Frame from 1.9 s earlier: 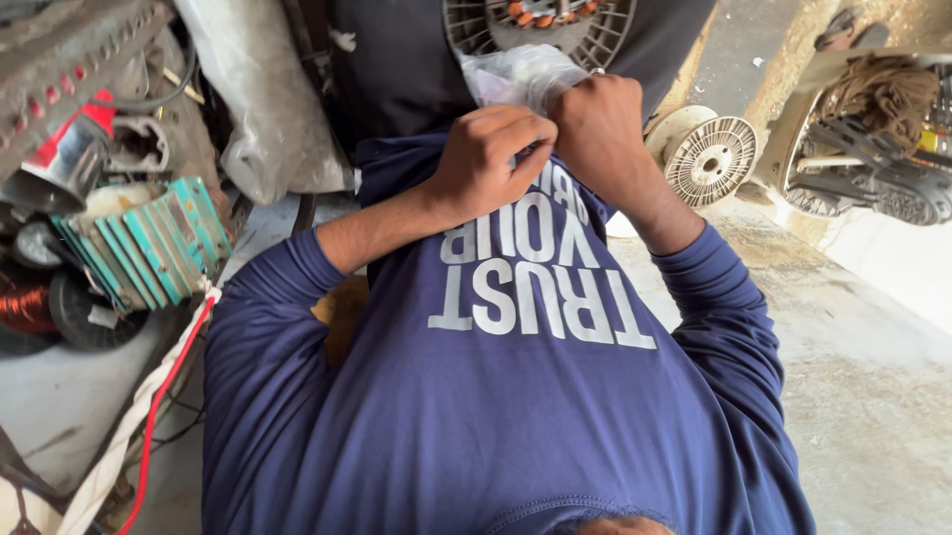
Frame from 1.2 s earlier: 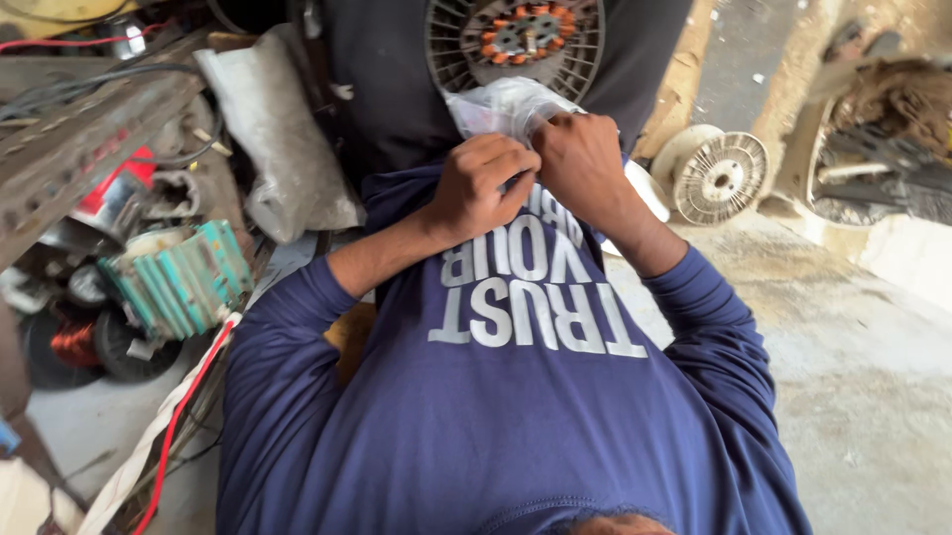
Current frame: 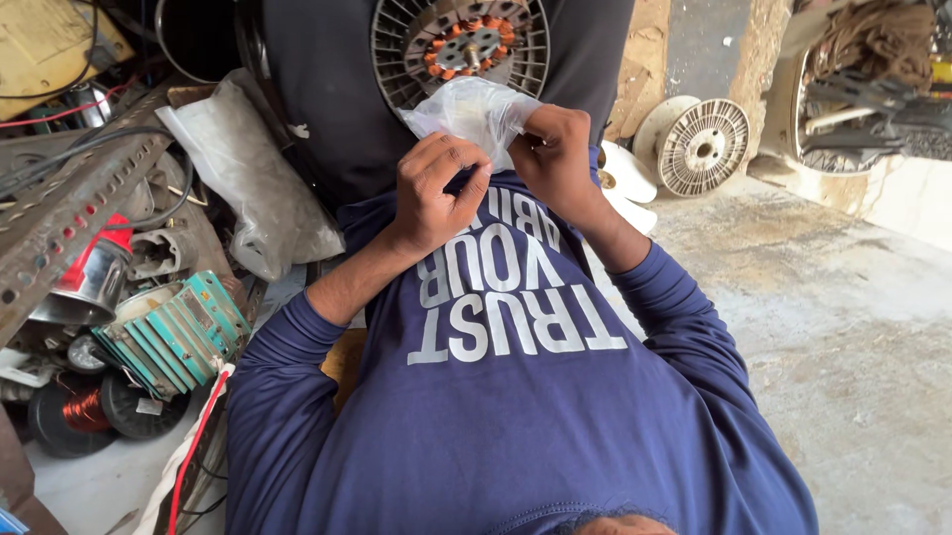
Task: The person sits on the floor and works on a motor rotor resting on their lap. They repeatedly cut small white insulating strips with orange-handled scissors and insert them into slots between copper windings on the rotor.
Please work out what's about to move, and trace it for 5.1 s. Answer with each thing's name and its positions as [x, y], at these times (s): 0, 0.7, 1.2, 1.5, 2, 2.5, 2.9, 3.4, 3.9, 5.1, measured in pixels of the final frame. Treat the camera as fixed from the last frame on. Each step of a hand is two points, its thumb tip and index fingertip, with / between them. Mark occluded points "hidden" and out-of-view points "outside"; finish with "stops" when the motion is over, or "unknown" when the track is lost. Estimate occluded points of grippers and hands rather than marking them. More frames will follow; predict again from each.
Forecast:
small clear plastic bag: [470, 117] [494, 102] [501, 122] [486, 107] [474, 92] [489, 105] [461, 152] [436, 111] [401, 109] [446, 119]
bunch of white insulating pieces: hidden [552, 86] [557, 64] [540, 96] [538, 95] [537, 94] [518, 76] [516, 90] stops
left hand: [487, 164]/[481, 161] [491, 135]/[477, 85] [507, 173]/[497, 89] [476, 117]/[463, 93] [475, 116]/[464, 100] [471, 112]/[459, 93] [444, 190]/[439, 191] [422, 150]/[422, 133] [435, 158]/[424, 136] [423, 142]/[410, 113]
right hand: [517, 136]/[503, 122] [542, 90]/[548, 80] [578, 75]/[580, 61] [542, 104]/[548, 93] [494, 110]/[494, 105] [541, 104]/[545, 95] [530, 65]/[535, 54] [550, 72]/[553, 74] [440, 136]/[449, 128] [507, 98]/[515, 102]

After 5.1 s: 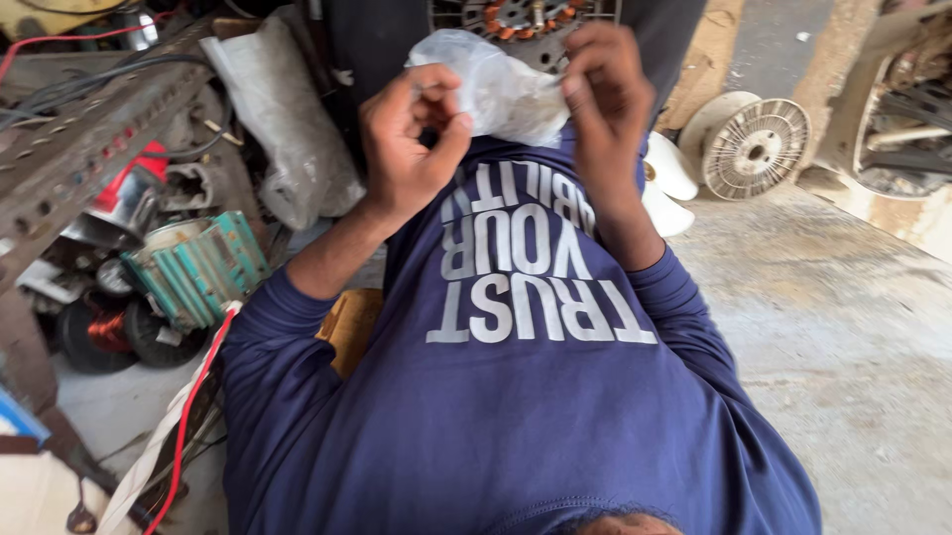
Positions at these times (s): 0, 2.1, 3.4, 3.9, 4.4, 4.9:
small clear plastic bag: [491, 89] [274, 145] [283, 151] stops
orange-handled scissors: hidden hidden hidden [692, 122] [633, 122] [559, 181]
left hand: [465, 113]/[456, 81] [344, 177]/[298, 153] [538, 130]/[549, 116] [566, 126]/[570, 118] [538, 120]/[536, 112] [547, 130]/[542, 137]

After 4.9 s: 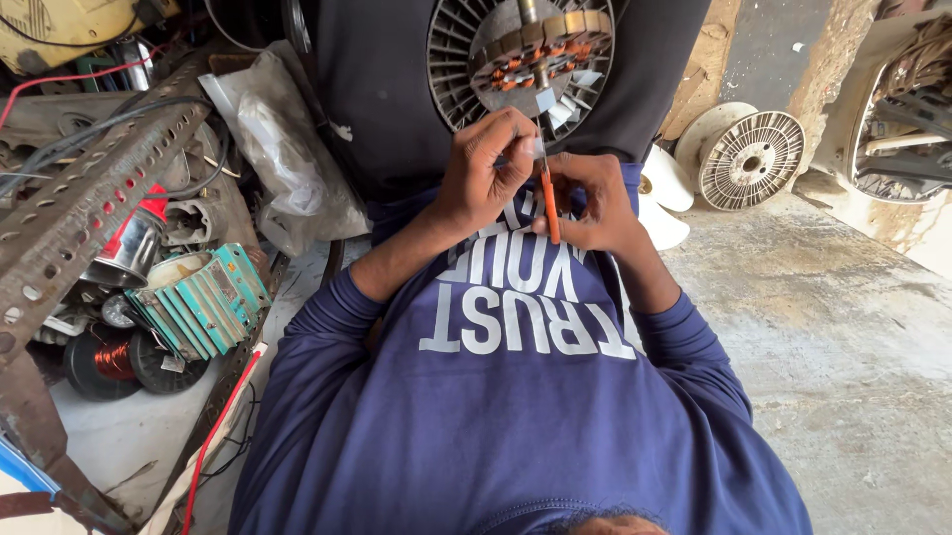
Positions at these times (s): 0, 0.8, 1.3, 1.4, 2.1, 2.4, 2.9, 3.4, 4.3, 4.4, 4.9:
orange-handled scissors: [547, 181] [539, 164] [544, 166] [544, 165] [591, 135] [597, 126] [543, 167] [548, 166] [558, 161] [566, 149] [553, 159]
small white insulating strip: [534, 147] [521, 119] [526, 118] [526, 118] [547, 142] [540, 134] [528, 118] [529, 114] [533, 109] [541, 99] [527, 92]
left hand: [532, 135]/[529, 141] [518, 111]/[525, 126] [520, 111]/[527, 126] [521, 110]/[528, 125] [545, 136]/[542, 142] [539, 136]/[543, 150] [518, 111]/[528, 127] [521, 111]/[527, 133] [531, 112]/[530, 133] [531, 111]/[533, 125] [517, 104]/[515, 100]
right hand: [533, 225]/[532, 175] [524, 204]/[525, 162] [525, 204]/[530, 158] [524, 204]/[529, 158] [555, 148]/[574, 119] [550, 161]/[565, 125] [520, 208]/[526, 161] [526, 209]/[533, 168] [538, 194]/[554, 174] [544, 189]/[561, 168] [530, 195]/[550, 163]

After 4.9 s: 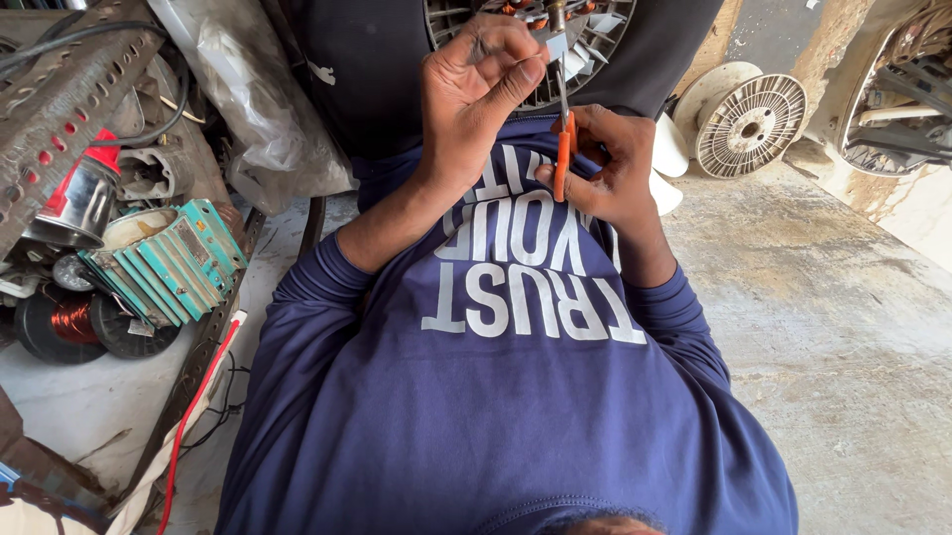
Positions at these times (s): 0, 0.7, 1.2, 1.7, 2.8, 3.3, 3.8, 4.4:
orange-handled scissors: [567, 131] [557, 125] [558, 125] [564, 119] [639, 39] stops
small white insulating strip: [549, 52] [549, 64] [548, 64] [550, 64] [573, 88] [584, 100] [572, 103] [572, 105]
left hand: [536, 67]/[534, 61] [537, 72]/[537, 61] [539, 76]/[539, 65] [540, 73]/[537, 63] [558, 88]/[550, 51] [574, 100]/[554, 84] [561, 98]/[550, 79] [571, 97]/[563, 101]
right hand: [539, 170]/[562, 135] [529, 160]/[545, 117] [527, 162]/[545, 125] [534, 151]/[559, 134] [605, 84]/[595, 74] [597, 104]/[588, 99] [562, 107]/[575, 93] [578, 106]/[583, 93]

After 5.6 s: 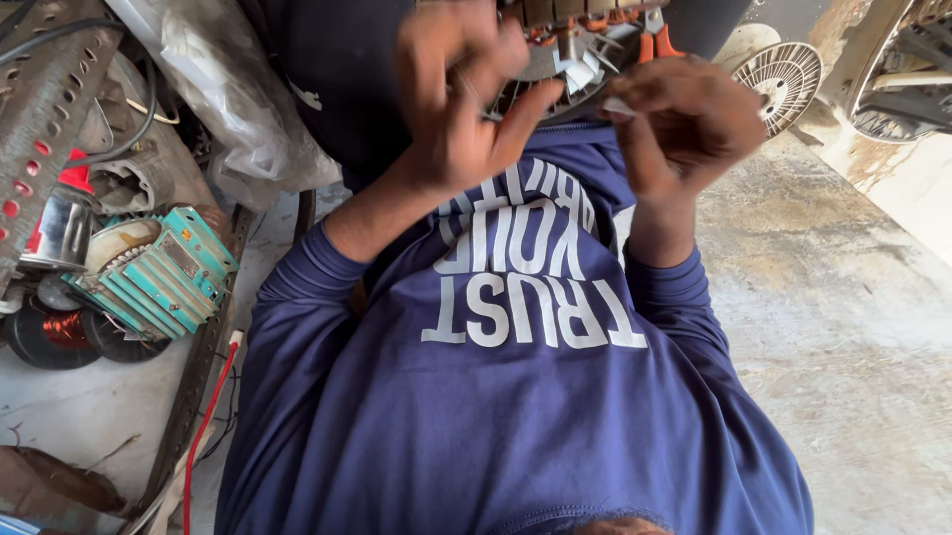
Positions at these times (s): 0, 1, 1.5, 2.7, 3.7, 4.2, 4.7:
motor rotor with copper windings and shaft: [573, 12] [561, 38] [565, 28] [577, 5] [572, 2] outside outside
small white insulating strip: [619, 107] [586, 51] [586, 43] [587, 51] [587, 47] [583, 36] [571, 42]
left hand: [559, 89]/[529, 42] [547, 49]/[540, 19] [556, 43]/[544, 21] [568, 45]/outside [553, 50]/outside [569, 34]/outside [557, 38]/outside
right hand: [621, 100]/[624, 100] [577, 51]/[593, 54] [592, 32]/[600, 37] [600, 51]/[605, 49] [599, 45]/[603, 35] [598, 35]/[603, 25] [581, 27]/[583, 12]

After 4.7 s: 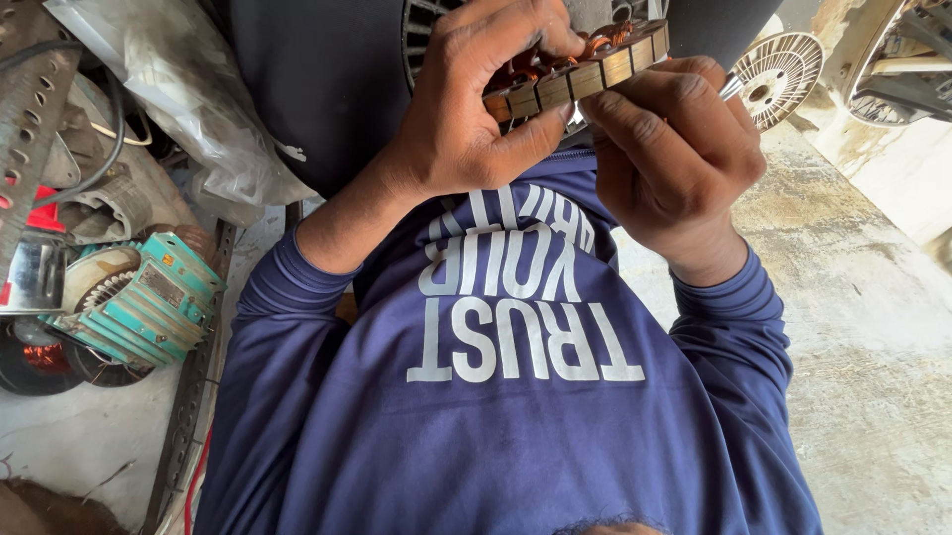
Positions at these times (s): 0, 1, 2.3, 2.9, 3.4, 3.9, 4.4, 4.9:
orange-handled scissors: [658, 77] [658, 77] [658, 77] [645, 100] [631, 141] [635, 161] [572, 210] [588, 210]
motor rotor with copper windings and shaft: [574, 71] [496, 7] [603, 82] [580, 138] stops
left hand: [561, 104]/[566, 55] [539, 140]/[542, 74] [613, 125]/[591, 77] [556, 163]/[565, 157] [552, 188]/[528, 191] [570, 209]/[563, 202] [584, 215]/[586, 196] [601, 223]/[603, 220]
right hand: [587, 92]/[590, 85] [565, 131]/[619, 134] [696, 96]/[702, 86] [643, 151]/[672, 125] [644, 203]/[682, 172] [626, 224]/[659, 190] [553, 277]/[572, 223] [564, 275]/[575, 219]

